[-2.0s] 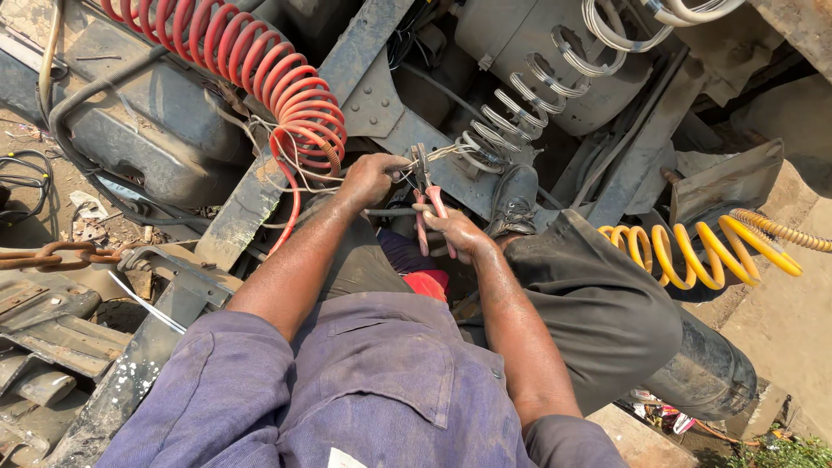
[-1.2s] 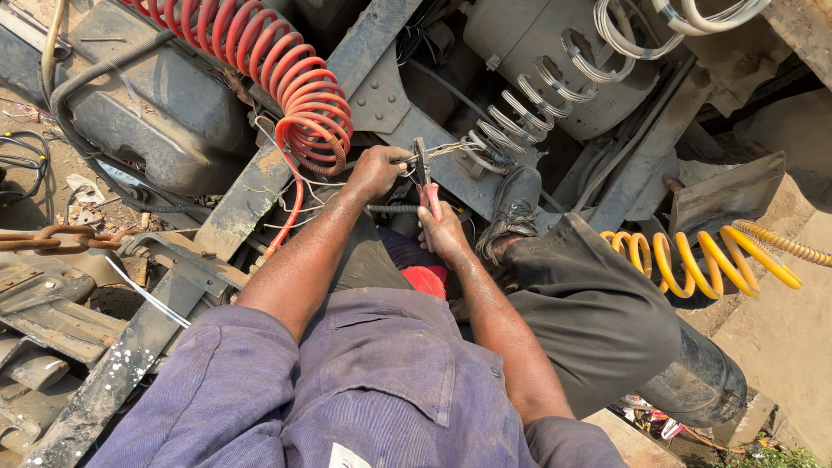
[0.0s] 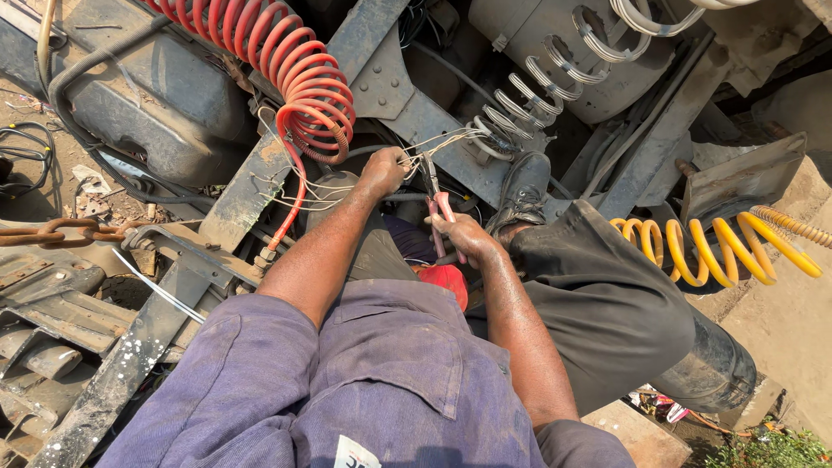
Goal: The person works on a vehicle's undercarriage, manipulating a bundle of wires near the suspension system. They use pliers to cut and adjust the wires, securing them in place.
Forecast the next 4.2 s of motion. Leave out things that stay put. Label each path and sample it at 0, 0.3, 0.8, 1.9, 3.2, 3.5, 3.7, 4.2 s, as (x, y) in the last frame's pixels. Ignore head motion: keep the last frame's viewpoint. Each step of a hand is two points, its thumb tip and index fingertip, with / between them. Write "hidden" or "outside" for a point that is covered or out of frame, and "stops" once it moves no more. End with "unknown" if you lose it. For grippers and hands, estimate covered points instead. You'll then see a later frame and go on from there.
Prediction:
pink-handled pliers: (437, 202) (434, 195) (433, 195) (429, 195) (438, 187) (455, 174) (451, 147) (553, 168)
grey coiled cable with wire bundle: (551, 82) (548, 82) (545, 79) (545, 74) (539, 76) (527, 88) (541, 57) (541, 57)
thin white wire offcuts: (312, 191) (311, 188) (312, 186) (322, 180) (336, 138) (287, 56) (295, 83) hidden
left hand: (411, 167)/(407, 164) (410, 171)/(411, 165) (405, 155)/(400, 158) (410, 174)/(408, 163) (413, 143)/(412, 139) (408, 91)/(410, 82) (422, 194)/(428, 185) outside
right hand: (433, 215)/(429, 222) (431, 215)/(432, 225) (426, 216)/(428, 221) (428, 209)/(422, 212) (431, 205)/(437, 196) (449, 190)/(445, 198) (453, 174)/(449, 183) (544, 179)/(540, 192)

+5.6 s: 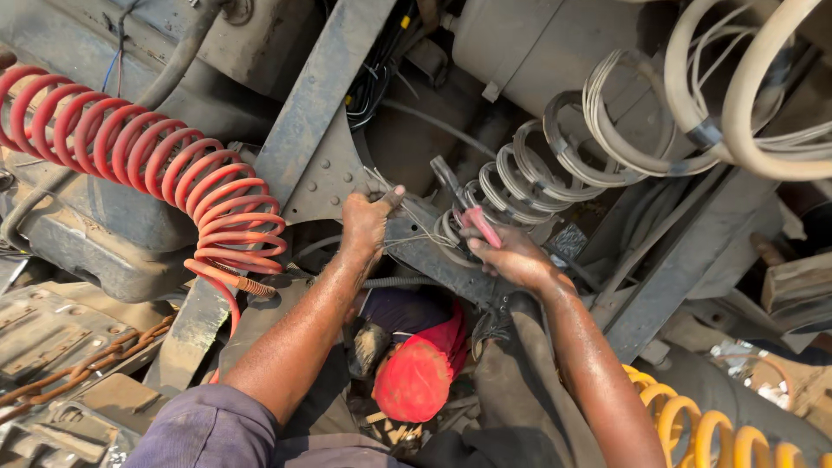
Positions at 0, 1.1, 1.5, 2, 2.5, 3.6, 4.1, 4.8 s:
pink-handled pliers: (471, 212) (514, 261) (508, 260) (514, 271) (506, 276) (512, 264) (511, 263) (479, 252)
grey coiled cable with wire bundle: (546, 162) (583, 192) (591, 188) (570, 190) (574, 191) (576, 195) (586, 196) (614, 199)
left hand: (400, 190)/(397, 196) (465, 228)/(475, 225) (487, 238)/(486, 230) (492, 248)/(497, 252) (464, 227)/(466, 246) (442, 229)/(453, 230) (476, 240)/(475, 242) (454, 232)/(441, 248)
right hand: (472, 246)/(466, 229) (509, 299)/(511, 262) (509, 293)/(519, 263) (516, 290)/(522, 266) (516, 300)/(499, 312) (509, 296)/(513, 264) (512, 293)/(521, 268) (490, 285)/(481, 255)

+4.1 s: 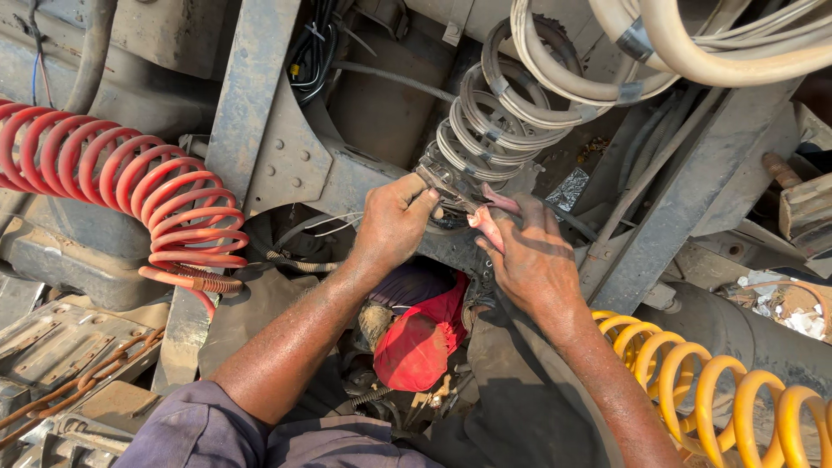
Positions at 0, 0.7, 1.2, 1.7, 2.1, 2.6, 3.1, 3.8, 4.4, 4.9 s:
pink-handled pliers: (476, 212) (446, 205) (483, 222) (507, 207) (499, 181) (498, 192) (502, 196) (486, 211) (529, 195) (507, 200)
grey coiled cable with wire bundle: (504, 114) (493, 105) (506, 103) (512, 121) (522, 105) (541, 86) (540, 86) (539, 86) (535, 88) (533, 98)
left hand: (432, 192)/(434, 194) (414, 187)/(404, 207) (319, 169)/(331, 178) (338, 197)/(351, 199) (391, 131)/(394, 117) (442, 143)/(454, 143) (464, 173)/(457, 178) (461, 170)/(453, 178) (455, 151)/(458, 144) (466, 181)/(473, 168)
right hand: (480, 244)/(487, 215) (463, 239)/(448, 208) (481, 260)/(452, 254) (497, 245)/(486, 236) (492, 227)/(490, 203) (487, 236)/(494, 203) (510, 238)/(518, 220) (493, 247)/(481, 233) (518, 246)/(510, 210) (517, 236)/(521, 200)

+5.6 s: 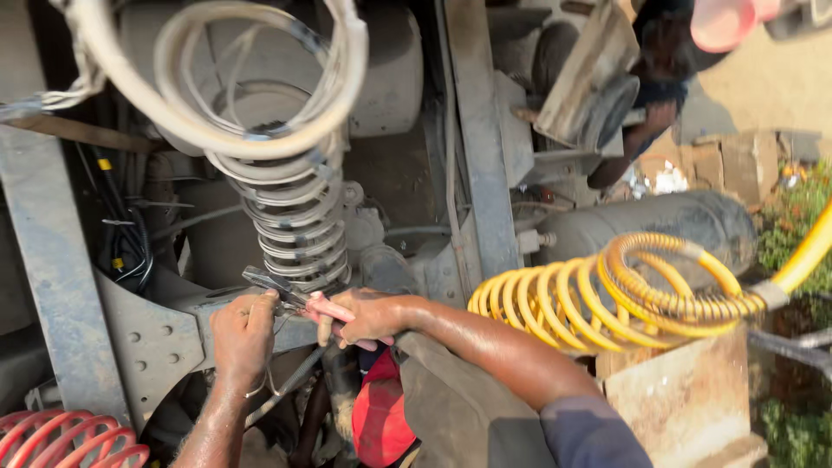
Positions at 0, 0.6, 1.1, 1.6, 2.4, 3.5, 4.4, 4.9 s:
pink-handled pliers: (309, 302) (320, 319) (496, 160) hidden hidden hidden hidden hidden
grey coiled cable with wire bundle: (289, 189) (293, 184) (331, 189) (316, 191) (300, 179) (348, 170) (364, 168) (327, 167)
left hand: (272, 293)/(274, 314) (245, 303)/(260, 325) (200, 342)/(211, 330) (294, 290)/(277, 283) (270, 259)/(284, 271) (223, 241)/(236, 241) (223, 293)/(228, 292) (293, 367)/(296, 365)
right hand: (349, 337)/(322, 327) (365, 339)/(343, 352) (528, 235)/(485, 178) (450, 236)/(405, 210) (372, 254)/(348, 225) (330, 258)/(333, 250) (333, 251)/(346, 229) (335, 278)/(332, 250)

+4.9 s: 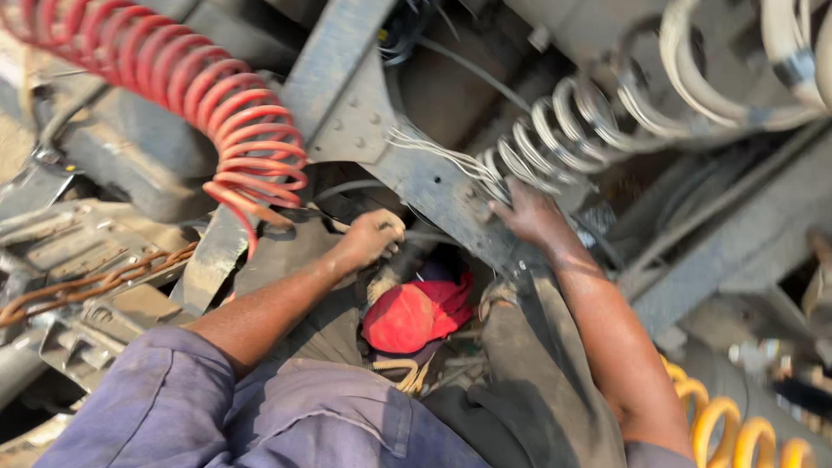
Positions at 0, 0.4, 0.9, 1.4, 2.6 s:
grey coiled cable with wire bundle: (585, 120) (596, 110) (472, 115) (440, 99) (653, 89)
white zip tie: hidden (192, 300) (192, 300) (192, 300) (156, 356)
left hand: (401, 230)/(403, 230) (302, 269)/(302, 261) (160, 355)/(163, 353) (181, 332)/(174, 337) (138, 363)/(147, 371)
right hand: (493, 204)/(508, 182) (526, 183)/(535, 163) (463, 200)/(475, 177) (457, 197)/(467, 171) (546, 204)/(535, 172)

